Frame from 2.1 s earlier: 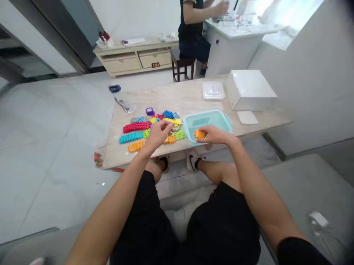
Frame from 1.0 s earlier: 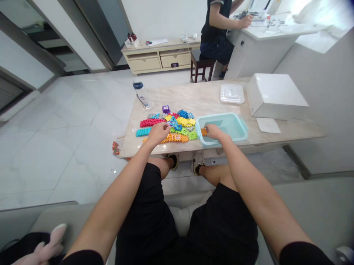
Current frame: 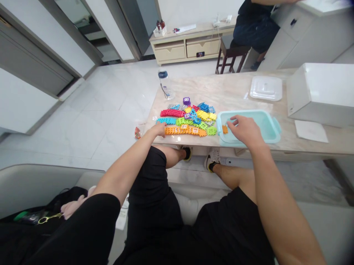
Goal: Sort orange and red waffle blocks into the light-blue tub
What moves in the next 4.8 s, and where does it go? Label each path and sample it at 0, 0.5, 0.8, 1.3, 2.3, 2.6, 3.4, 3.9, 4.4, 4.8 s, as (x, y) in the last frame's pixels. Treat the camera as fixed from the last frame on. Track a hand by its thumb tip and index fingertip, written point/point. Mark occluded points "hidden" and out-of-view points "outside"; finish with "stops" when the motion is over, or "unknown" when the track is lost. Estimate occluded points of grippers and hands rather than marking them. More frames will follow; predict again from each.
stack of orange waffle blocks: (171, 130) (169, 130) (170, 129) (173, 130) (173, 127) (174, 125) (197, 121) (196, 124) (198, 122) (197, 111)
left hand: (165, 139)/(167, 127) (167, 137)/(170, 130) (168, 137)/(171, 130) (174, 136)/(175, 129) (175, 132)/(172, 128) (178, 131)/(174, 128) (187, 125)/(186, 122) (174, 131)/(174, 126) (176, 129)/(175, 124) (196, 126)/(193, 113)
right hand: (228, 123)/(229, 121) (221, 125)/(221, 123) (220, 124)/(219, 123) (221, 123)/(219, 123) (223, 119)/(221, 120) (219, 120)/(217, 121) (201, 118)/(201, 121) (200, 120)/(200, 122) (201, 120)/(200, 122) (200, 115)/(199, 116)

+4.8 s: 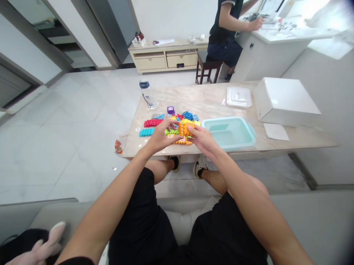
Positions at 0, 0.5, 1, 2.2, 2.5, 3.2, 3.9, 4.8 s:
stack of orange waffle blocks: (185, 129) (187, 132) (187, 132) (184, 136) (185, 135) (186, 133) stops
left hand: (184, 137)/(180, 124) (187, 139)/(185, 126) (189, 139)/(187, 122) (190, 141)/(191, 124) (190, 137)/(191, 125) (189, 139)/(191, 127) stops
right hand: (187, 126)/(186, 127) (188, 125)/(184, 128) (187, 125)/(180, 130) (184, 125)/(180, 129) (184, 125)/(179, 129) (183, 132)/(181, 134) (184, 132)/(183, 136) (185, 134)/(183, 138)

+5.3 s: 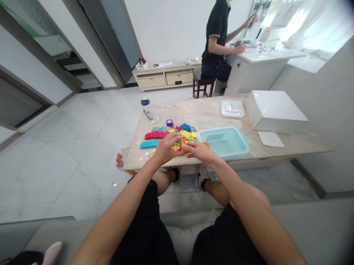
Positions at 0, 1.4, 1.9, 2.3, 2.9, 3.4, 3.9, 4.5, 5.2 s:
stack of orange waffle blocks: (183, 144) (183, 141) (190, 134) (198, 139) (205, 144) stops
left hand: (186, 149)/(186, 139) (186, 149)/(186, 135) (186, 147)/(185, 129) (188, 146)/(190, 135) (189, 149)/(190, 140) (181, 142)/(182, 135) (149, 184)/(155, 179) (159, 183)/(163, 177) unknown
right hand: (180, 146)/(180, 150) (180, 146)/(180, 149) (187, 139)/(188, 139) unknown

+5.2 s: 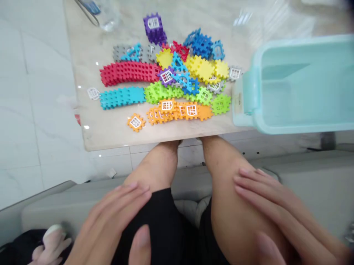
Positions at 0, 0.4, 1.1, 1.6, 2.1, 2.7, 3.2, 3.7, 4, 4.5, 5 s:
bunch of orange waffle blocks with a white window piece: (192, 111) (192, 111) (192, 111) (192, 111) (184, 111) (184, 110) (178, 106) (176, 107) (175, 108) (176, 102) (176, 95)
right hand: (252, 225)/(237, 192) (231, 239)/(213, 221) (223, 230)/(212, 211) (185, 120)/(178, 109) (189, 120)/(184, 107) (190, 121)/(188, 110) (183, 118)/(183, 105) (180, 122)/(180, 108) (175, 123)/(178, 108) (179, 116)/(179, 102) (182, 110)/(180, 92)

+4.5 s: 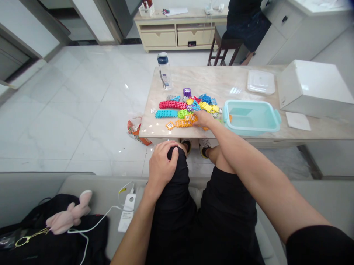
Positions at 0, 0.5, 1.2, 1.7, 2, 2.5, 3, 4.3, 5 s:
bunch of orange waffle blocks with a white window piece: (192, 118) (192, 114) (197, 116) (205, 113) (205, 111) (214, 101) (209, 102) (209, 105) (208, 107)
left hand: (176, 148)/(179, 146) (175, 148)/(179, 146) (174, 147)/(177, 146) (176, 146)/(179, 144) (178, 137)/(179, 137) (201, 90)/(202, 99) (195, 99)/(192, 98) (199, 104)/(197, 104) (206, 108)/(201, 108)
right hand: (193, 124)/(194, 118) (195, 120)/(195, 113) (194, 123)/(197, 118) (199, 119)/(200, 112) (199, 117)/(200, 111) (203, 111)/(205, 101) (202, 110)/(202, 99) (206, 112)/(206, 107) (203, 113)/(203, 107)

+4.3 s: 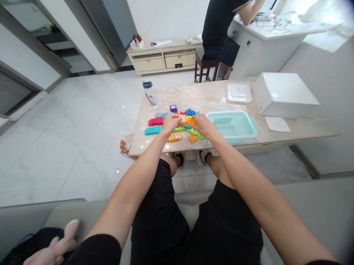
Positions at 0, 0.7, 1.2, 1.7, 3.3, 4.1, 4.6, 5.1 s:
left hand: (183, 120)/(181, 119) (189, 123)/(186, 122) (188, 123)/(184, 123) (191, 120)/(187, 117) (197, 129)/(194, 121) (196, 130)/(195, 120) (197, 126)/(194, 115) (198, 126)/(194, 111)
right hand: (191, 126)/(191, 121) (189, 127)/(187, 122) (190, 117)/(192, 113) (192, 110)/(194, 118) (186, 114)/(185, 115) (190, 109)/(187, 115) (188, 112)/(186, 113) unknown

